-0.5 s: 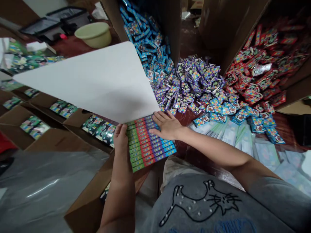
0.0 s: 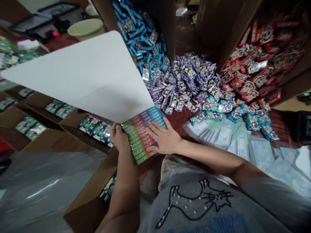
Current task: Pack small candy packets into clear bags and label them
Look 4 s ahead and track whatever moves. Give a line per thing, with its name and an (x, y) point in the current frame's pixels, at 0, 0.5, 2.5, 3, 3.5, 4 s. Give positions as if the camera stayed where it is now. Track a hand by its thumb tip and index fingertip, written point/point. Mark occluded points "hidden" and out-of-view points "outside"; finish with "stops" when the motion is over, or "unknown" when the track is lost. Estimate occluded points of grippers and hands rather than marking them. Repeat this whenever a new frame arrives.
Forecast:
green printed display box with lid: (145, 135) (152, 145) hidden hidden (157, 132) (149, 134)
left hand: (118, 125)/(119, 125) (133, 146)/(128, 127) unknown
right hand: (145, 146)/(144, 128) (172, 130)/(160, 107) (309, 124)/(303, 130) (308, 134)/(304, 138) (288, 134)/(284, 133) (167, 148)/(171, 143)

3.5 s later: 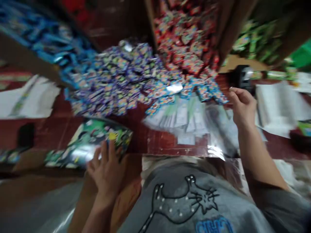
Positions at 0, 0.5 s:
green printed display box with lid: (100, 142) (96, 148)
right hand: (223, 94)/(223, 95) (127, 151)/(129, 144)

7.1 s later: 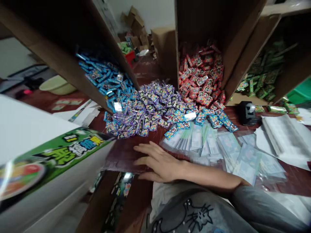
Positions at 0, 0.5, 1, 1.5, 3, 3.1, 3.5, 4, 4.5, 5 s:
clear bag with printed card: hidden hidden hidden (234, 140) (186, 161) (188, 160) (173, 142) (152, 155) (149, 154) (154, 148)
right hand: (139, 181)/(134, 164) (215, 133)/(216, 124) (237, 184)/(241, 162) (271, 144)/(258, 141) unknown

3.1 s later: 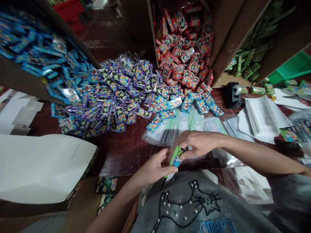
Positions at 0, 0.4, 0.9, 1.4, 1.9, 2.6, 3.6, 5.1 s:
clear bag with printed card: (176, 157) (157, 137) (133, 154) (129, 153) (134, 147) stops
green candy packet: hidden hidden hidden hidden hidden hidden (251, 56) (216, 130)
left hand: (177, 170)/(179, 154) (159, 142)/(158, 140) (140, 163)/(142, 162) (134, 164)/(135, 160) (141, 116)/(146, 110) (194, 128)/(185, 119) (190, 76)/(186, 65) (190, 133)/(188, 113)
right hand: (179, 158)/(178, 159) (162, 140)/(166, 139) (154, 157)/(153, 161) (142, 141)/(148, 132) (171, 129)/(163, 127) (200, 129)/(204, 104) (251, 60)/(252, 52) (204, 129)/(205, 115)

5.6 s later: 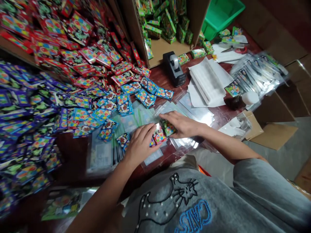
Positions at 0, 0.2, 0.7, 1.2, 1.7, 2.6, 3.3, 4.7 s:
clear bag with printed card: (68, 203) (68, 203) (68, 203) (86, 205) (111, 190) (118, 187) (117, 183) (133, 180)
blue candy packet: (123, 141) (123, 141) (123, 141) (128, 146) (134, 169) hidden hidden hidden
purple candy packet: (152, 141) (149, 143) hidden hidden hidden (134, 176) (126, 170) (116, 139)
red candy packet: (159, 135) (157, 136) (150, 139) (142, 142) stops
left hand: (159, 141)/(156, 126) (159, 147)/(154, 126) (72, 210)/(105, 184) (100, 209)/(80, 188) (123, 193)/(104, 179) (128, 190)/(110, 174) (128, 184)/(105, 172) (133, 166)/(127, 154)
right hand: (169, 135)/(158, 115) (167, 139)/(153, 119) (141, 170)/(121, 142) (125, 162)/(116, 144) (138, 184)/(114, 170) (147, 180)/(125, 164) (142, 174)/(117, 154) (126, 137)/(106, 120)

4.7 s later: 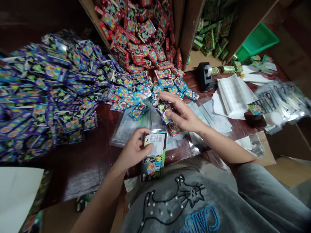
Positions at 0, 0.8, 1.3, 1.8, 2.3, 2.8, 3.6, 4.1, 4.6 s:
clear bag with printed card: (154, 155) (150, 156) (154, 154) (148, 150) (154, 149) (166, 142) (170, 143) (164, 145) (169, 145)
purple candy packet: (164, 111) (150, 123) (155, 130) hidden hidden hidden hidden hidden hidden
green candy packet: hidden hidden hidden hidden hidden (184, 122) (174, 117) hidden hidden
left hand: (154, 145)/(150, 134) (149, 142)/(145, 135) (154, 144)/(144, 130) (152, 134)/(147, 120) (165, 133)/(161, 126) (163, 126)/(161, 123) (169, 129)/(161, 124) (159, 131)/(149, 126) (162, 130)/(157, 128)
right hand: (166, 113)/(156, 97) (152, 127)/(149, 115) (161, 134)/(156, 130) (177, 135)/(168, 115) (176, 138)/(163, 125) (187, 133)/(182, 111) (172, 117)/(165, 114) (170, 128)/(167, 126) (174, 130)/(172, 123)

